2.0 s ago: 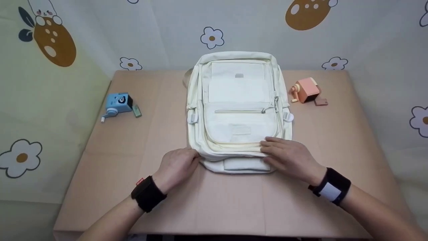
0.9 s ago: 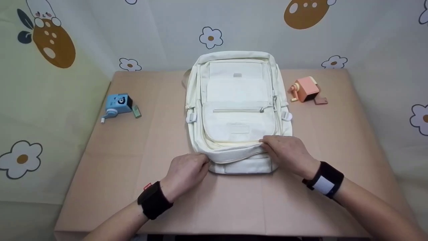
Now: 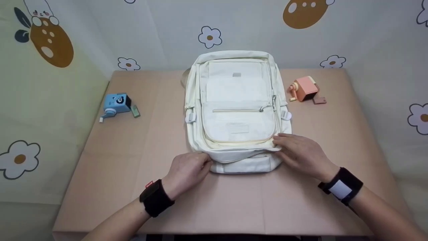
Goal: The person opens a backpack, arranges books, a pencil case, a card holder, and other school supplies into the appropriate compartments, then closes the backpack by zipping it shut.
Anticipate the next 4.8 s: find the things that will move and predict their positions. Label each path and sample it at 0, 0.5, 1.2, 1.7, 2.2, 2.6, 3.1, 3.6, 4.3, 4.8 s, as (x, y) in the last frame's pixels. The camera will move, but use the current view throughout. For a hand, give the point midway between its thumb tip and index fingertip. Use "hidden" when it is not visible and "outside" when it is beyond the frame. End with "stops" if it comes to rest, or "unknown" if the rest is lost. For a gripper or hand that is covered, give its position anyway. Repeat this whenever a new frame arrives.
left hand: (208, 167) (209, 167) (221, 166) (221, 166) (222, 167) (229, 167) (241, 168) (242, 166) (244, 166) (258, 167)
right hand: (272, 150) (276, 147) (276, 148) (278, 148) (279, 148) (279, 147) (279, 147) (283, 145) (284, 142) (283, 142)

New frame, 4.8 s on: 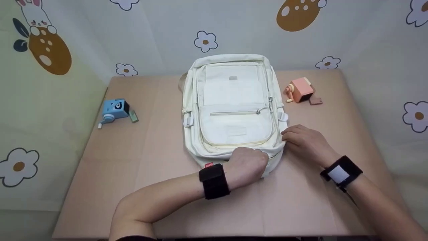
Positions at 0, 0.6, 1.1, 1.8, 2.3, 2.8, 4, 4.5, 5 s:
left hand: (256, 169) (237, 161) (228, 157) (227, 157) (227, 156) (226, 157) (253, 157) (247, 154) (248, 156)
right hand: (280, 143) (280, 143) (282, 142) (260, 166) (264, 163) (275, 160) (282, 157) (282, 157) (293, 148)

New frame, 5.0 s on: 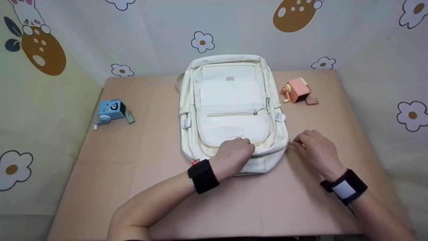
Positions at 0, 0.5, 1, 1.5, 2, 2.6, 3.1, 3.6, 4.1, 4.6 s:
left hand: (246, 157) (254, 157) (265, 153) stops
right hand: (290, 148) (290, 146) (290, 146) (290, 140) (287, 129) (287, 131) (287, 126) (281, 110) (281, 111) (282, 104)

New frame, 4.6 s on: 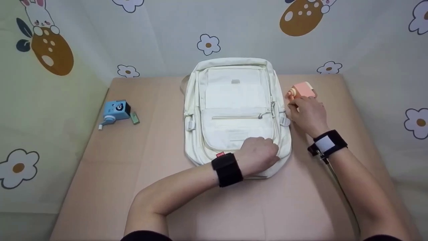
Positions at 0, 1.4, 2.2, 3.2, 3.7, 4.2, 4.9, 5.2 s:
left hand: (270, 158) (265, 110) (265, 111) (266, 116) (253, 157) (253, 154) stops
right hand: (287, 108) (278, 109) (275, 105) (278, 118) (278, 119) (280, 119) (283, 134) (283, 133)

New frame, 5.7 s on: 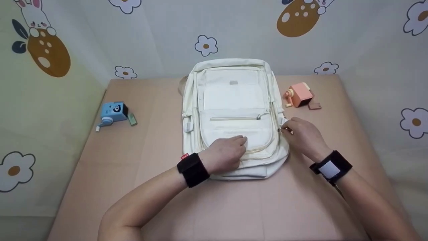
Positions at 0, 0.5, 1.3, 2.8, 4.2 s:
left hand: (237, 155) (235, 156) (233, 159) (222, 157) (210, 155)
right hand: (280, 133) (283, 139) (282, 148) (271, 161) (265, 163)

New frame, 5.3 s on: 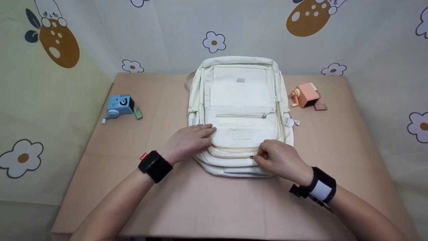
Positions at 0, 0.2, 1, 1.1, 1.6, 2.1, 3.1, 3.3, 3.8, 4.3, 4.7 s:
left hand: (204, 146) (202, 145) (206, 149) (206, 148) (206, 149) (205, 149) (218, 165) (217, 164) (204, 157) stops
right hand: (255, 161) (254, 161) (226, 161) (227, 161) (251, 152) (252, 161) (254, 159) (254, 159) (253, 159) (253, 159) (242, 159)

